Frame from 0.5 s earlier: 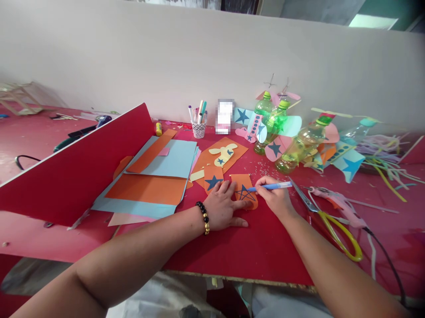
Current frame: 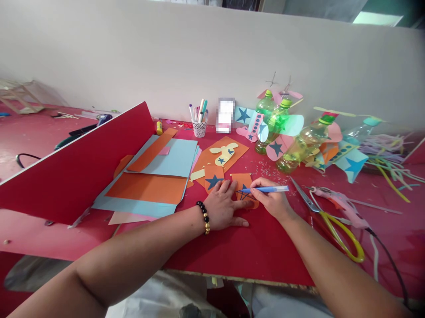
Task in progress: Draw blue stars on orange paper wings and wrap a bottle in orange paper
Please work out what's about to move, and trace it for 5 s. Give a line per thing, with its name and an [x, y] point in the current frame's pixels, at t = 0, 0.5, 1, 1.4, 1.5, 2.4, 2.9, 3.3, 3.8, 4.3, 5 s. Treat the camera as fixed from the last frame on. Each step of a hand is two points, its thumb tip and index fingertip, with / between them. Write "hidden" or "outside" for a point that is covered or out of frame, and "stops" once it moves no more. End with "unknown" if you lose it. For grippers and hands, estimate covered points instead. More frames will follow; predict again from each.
blue marker pen: [265, 189] [265, 189] [268, 188] [267, 188] [266, 188] [272, 180] [265, 179] [262, 180] stops
orange paper wing with partly coloured star: [245, 191] [245, 191] [245, 191] [245, 191] [245, 191] [244, 185] [241, 180] stops
left hand: [251, 226]/[252, 202] [251, 226]/[252, 203] [251, 226]/[253, 202] [252, 226]/[253, 203] [251, 226]/[253, 202] [255, 233]/[247, 200] [252, 225]/[244, 195] stops
right hand: [252, 189]/[252, 191] [252, 188]/[253, 192] [254, 187]/[255, 191] [254, 187]/[255, 191] [254, 187]/[255, 190] [260, 177]/[259, 178] [252, 177]/[253, 179] stops

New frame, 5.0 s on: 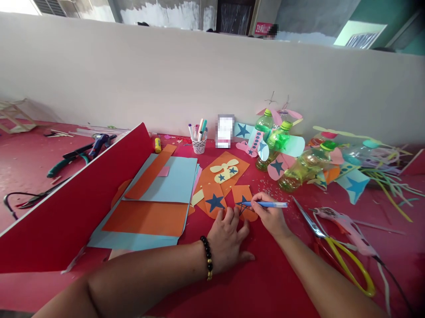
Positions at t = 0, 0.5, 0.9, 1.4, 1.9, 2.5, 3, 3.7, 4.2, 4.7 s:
blue marker pen: [264, 204] [264, 204] [263, 204] [264, 205] [264, 204] [262, 204] [265, 203] [274, 201] stops
left hand: [257, 259]/[247, 220] [257, 259]/[247, 220] [257, 259]/[247, 220] [257, 259]/[247, 220] [257, 261]/[247, 220] [257, 260]/[247, 221] [257, 260]/[247, 220] [257, 260]/[248, 221] [257, 258]/[250, 221] [252, 246]/[247, 215]
right hand: [253, 201]/[254, 205] [253, 201]/[254, 205] [252, 202]/[253, 206] [253, 201]/[254, 206] [252, 201]/[254, 205] [250, 202]/[251, 205] [252, 200]/[253, 203] [263, 197]/[263, 200] [261, 198]/[261, 201] [262, 195]/[261, 197]

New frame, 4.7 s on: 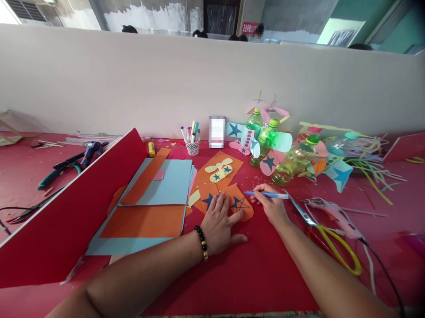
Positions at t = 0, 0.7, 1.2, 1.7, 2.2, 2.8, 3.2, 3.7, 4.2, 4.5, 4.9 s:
blue marker pen: [266, 194] [263, 200] stops
right hand: [255, 191]/[255, 193] [251, 199]/[253, 203] stops

